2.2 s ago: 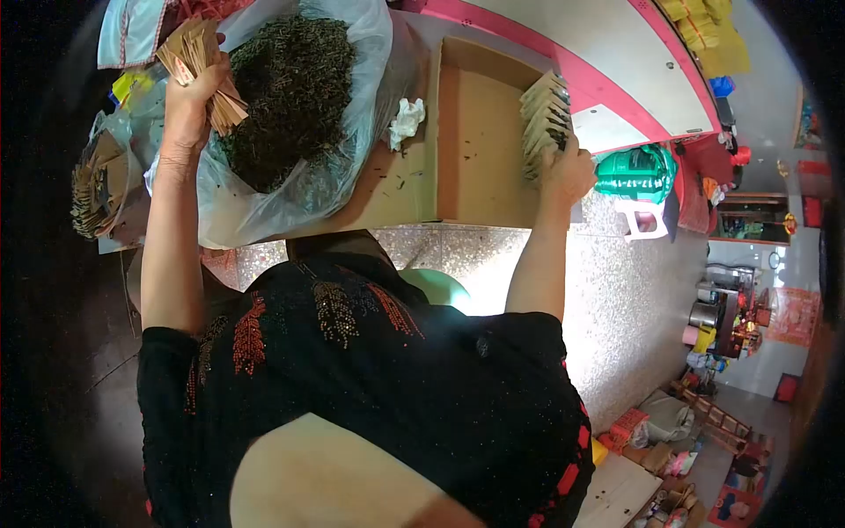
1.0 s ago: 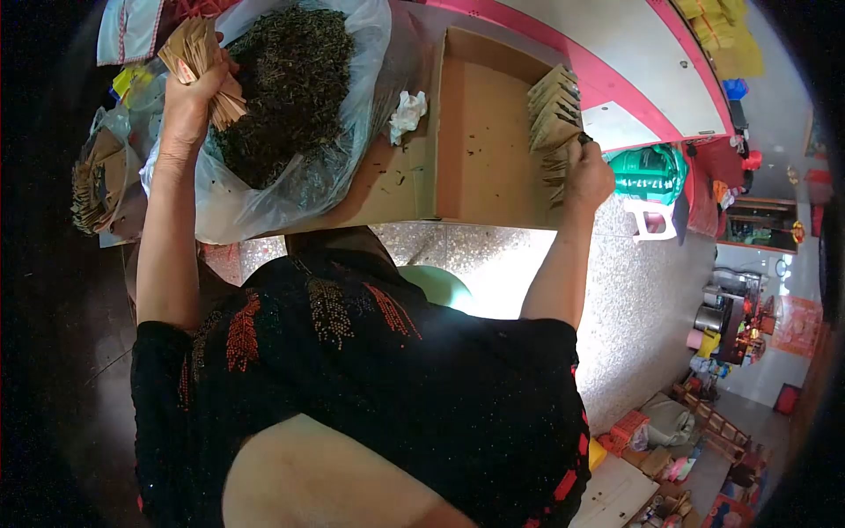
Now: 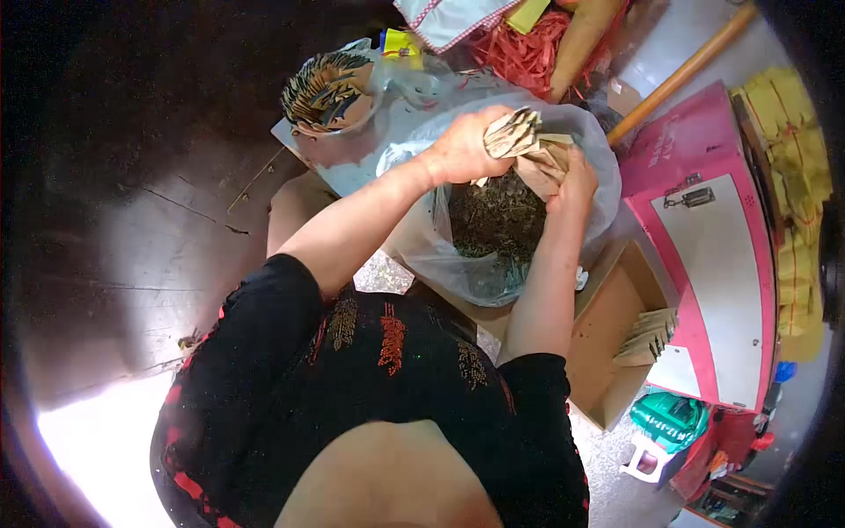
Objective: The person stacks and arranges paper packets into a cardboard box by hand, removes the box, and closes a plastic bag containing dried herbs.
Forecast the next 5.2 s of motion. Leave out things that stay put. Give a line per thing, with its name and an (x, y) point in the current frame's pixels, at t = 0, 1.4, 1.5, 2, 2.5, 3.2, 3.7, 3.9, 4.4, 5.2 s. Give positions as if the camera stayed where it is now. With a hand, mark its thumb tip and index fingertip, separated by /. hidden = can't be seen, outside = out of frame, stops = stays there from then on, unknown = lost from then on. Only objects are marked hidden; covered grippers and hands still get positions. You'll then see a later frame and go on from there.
thick stack of brown paper packets: (511, 135) (493, 98) (493, 98) (511, 112) (509, 132) (521, 144) (498, 123) (503, 127) (507, 126) (514, 135)
small bunch of brown paper packets: (545, 165) (558, 142) (567, 139) (566, 134) (527, 133) hidden hidden hidden hidden hidden
left hand: (512, 157)/(516, 124) (498, 124)/(500, 91) (499, 119)/(497, 91) (538, 129)/(536, 102) (540, 138)/(545, 109) (535, 155)/(539, 129) (511, 139)/(517, 111) (517, 145)/(520, 115) (521, 144)/(524, 116) (531, 156)/(532, 120)
right hand: (574, 148)/(564, 143) (576, 121)/(576, 112) (586, 115)/(587, 109) (584, 92)/(571, 89) (544, 96)/(543, 87) (566, 110)/(586, 99) (659, 320)/(678, 324) (653, 327)/(669, 329) (657, 330)/(667, 335) (664, 332)/(663, 346)

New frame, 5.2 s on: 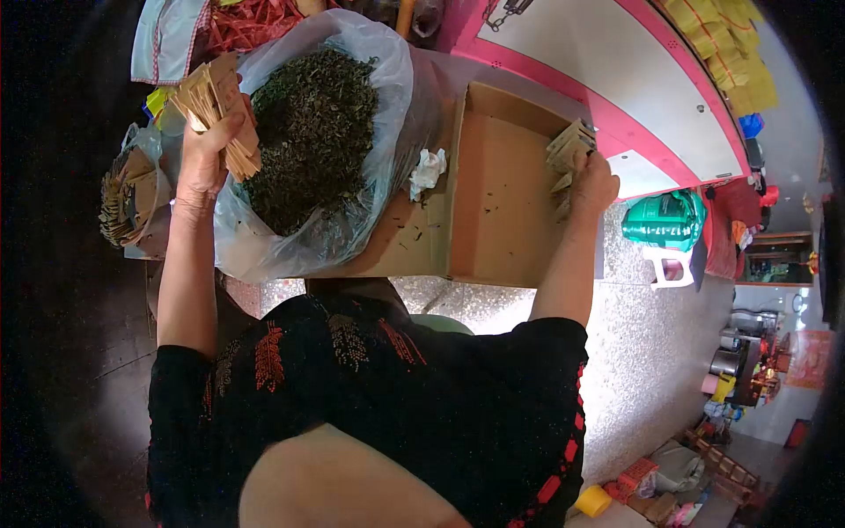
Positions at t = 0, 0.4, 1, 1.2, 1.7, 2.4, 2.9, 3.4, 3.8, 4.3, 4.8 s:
thick stack of brown paper packets: (219, 112) (254, 121) (229, 109) (233, 93) (234, 82) (192, 95) (193, 89) (227, 109) (209, 123) (245, 94) (193, 117)
small bunch of brown paper packets: (566, 185) (501, 82) (303, 91) (309, 92) (296, 120) (276, 71) (282, 49) (254, 90) hidden hidden hidden
left hand: (239, 114)/(235, 79) (275, 143)/(265, 107) (241, 133)/(218, 95) (247, 115)/(223, 83) (250, 107)/(226, 72) (209, 111)/(192, 90) (214, 92)/(203, 70) (222, 110)/(232, 68) (216, 117)/(232, 100) (251, 99)/(255, 68) (203, 119)/(203, 88)
right hand: (580, 152)/(589, 166) (547, 52)/(542, 63) (304, 42)/(296, 53) (310, 52)/(313, 53) (259, 95)/(259, 78) (259, 43)/(259, 31) (262, 8)/(260, 2) (240, 48)/(238, 43) (206, 73)/(219, 53) (312, 28)/(336, 7) (572, 132)/(585, 123)

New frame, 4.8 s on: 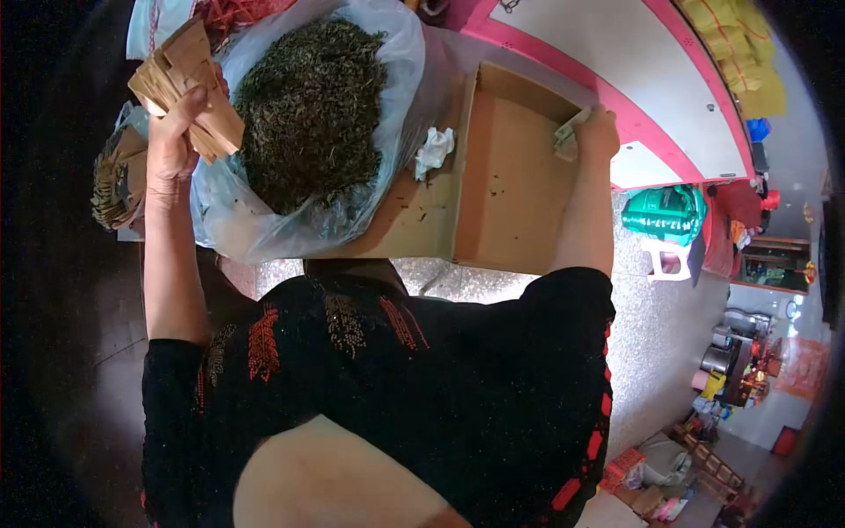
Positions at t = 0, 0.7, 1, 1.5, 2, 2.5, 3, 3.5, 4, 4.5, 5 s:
thick stack of brown paper packets: (189, 90) (180, 121) (201, 130) (175, 119) (197, 70) (173, 71) (188, 62) (166, 116) (140, 116) (112, 131) (116, 175)
small bunch of brown paper packets: (572, 135) (573, 81) (340, 27) (272, 59) (255, 78) (275, 39) (275, 21) hidden hidden hidden hidden
left hand: (199, 92)/(201, 59) (192, 117)/(195, 94) (218, 130)/(205, 96) (192, 124)/(180, 80) (214, 79)/(189, 60) (195, 75)/(176, 41) (215, 86)/(187, 44) (174, 111)/(167, 51) (131, 122)/(144, 76) (114, 139)/(127, 97) (112, 166)/(132, 119)
right hand: (583, 119)/(596, 111) (577, 73)/(585, 64) (371, 13)/(380, 7) (284, 50)/(285, 50) (271, 57)/(278, 23) (256, 28)/(249, 19) outside (195, 39)/(211, 9) (146, 82)/(166, 45) (125, 108)/(146, 65) (149, 219)/(111, 154)

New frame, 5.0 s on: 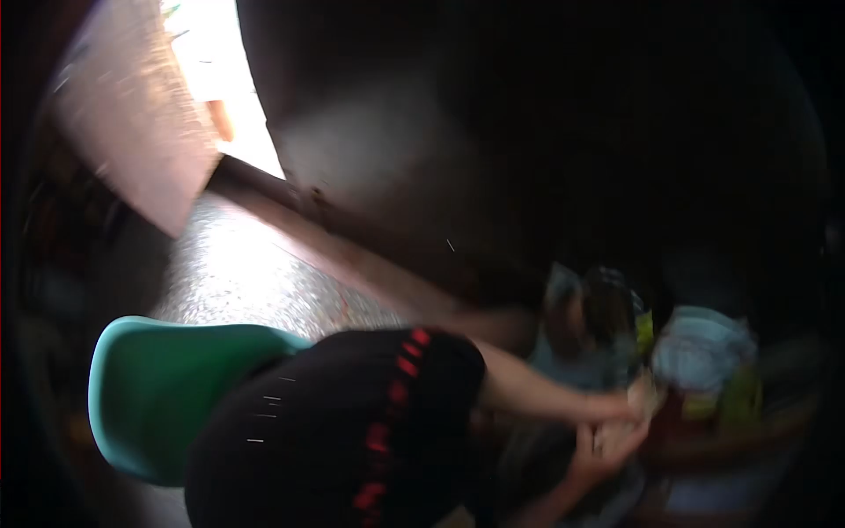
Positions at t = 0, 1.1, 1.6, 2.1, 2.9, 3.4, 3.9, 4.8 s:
thick stack of brown paper packets: (631, 412) (622, 393) (639, 397) (652, 405) (643, 369) (627, 359) (625, 349) (619, 326)
left hand: (639, 431)/(647, 430) (637, 391)/(635, 403) (650, 398)/(646, 415) (654, 392)/(634, 406) (617, 364)/(611, 348) (598, 365)/(601, 343) (597, 366)/(601, 340) (592, 366)/(591, 345)
right hand: (592, 424)/(643, 420) (602, 415)/(632, 395) (622, 413)/(645, 400) (647, 419)/(666, 414) (646, 389)/(650, 375) (633, 374)/(633, 360) (635, 358)/(636, 353) (628, 312)/(632, 320)

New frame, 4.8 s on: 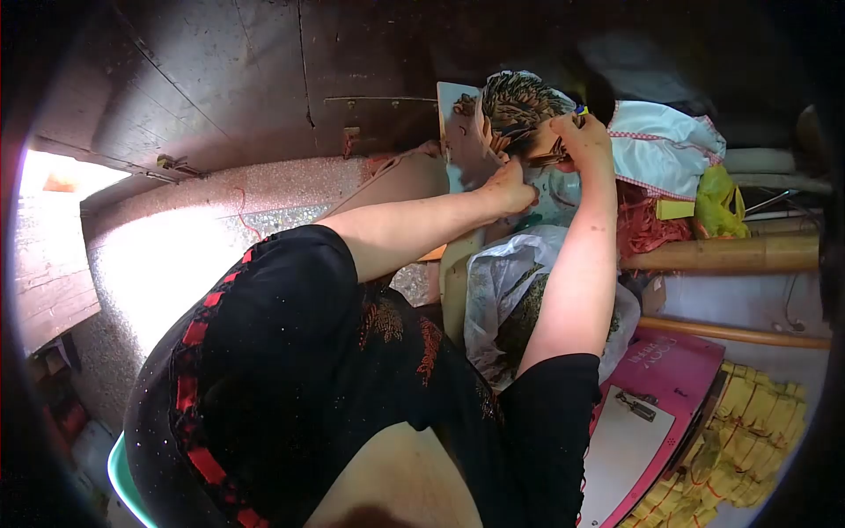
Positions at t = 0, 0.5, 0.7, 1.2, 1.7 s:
left hand: (532, 194)/(523, 165) (526, 192)/(502, 157) (514, 199)/(500, 157) (535, 164)/(558, 137) (509, 91)/(490, 63)
right hand: (557, 119)/(567, 126) (577, 138)/(571, 135) (584, 151)/(579, 146) (571, 163)/(591, 134) (537, 152)/(573, 125)

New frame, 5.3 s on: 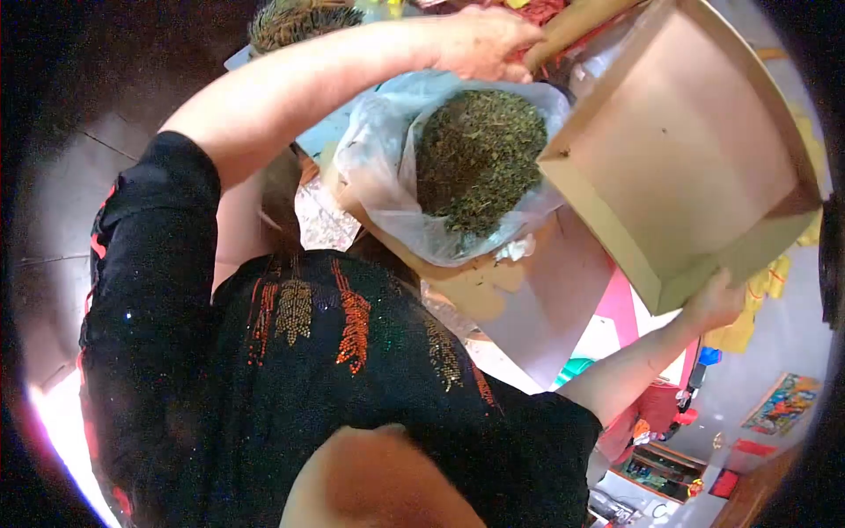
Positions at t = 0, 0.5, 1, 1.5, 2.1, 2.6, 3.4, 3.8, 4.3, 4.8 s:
shallow cardboard box: (680, 152) (694, 139) hidden hidden (552, 313) (560, 313) stops
left hand: (529, 74)/(548, 36) (586, 49)/(583, 46) unknown
right hand: (725, 265)/(728, 271) (749, 235)/(753, 247) unknown

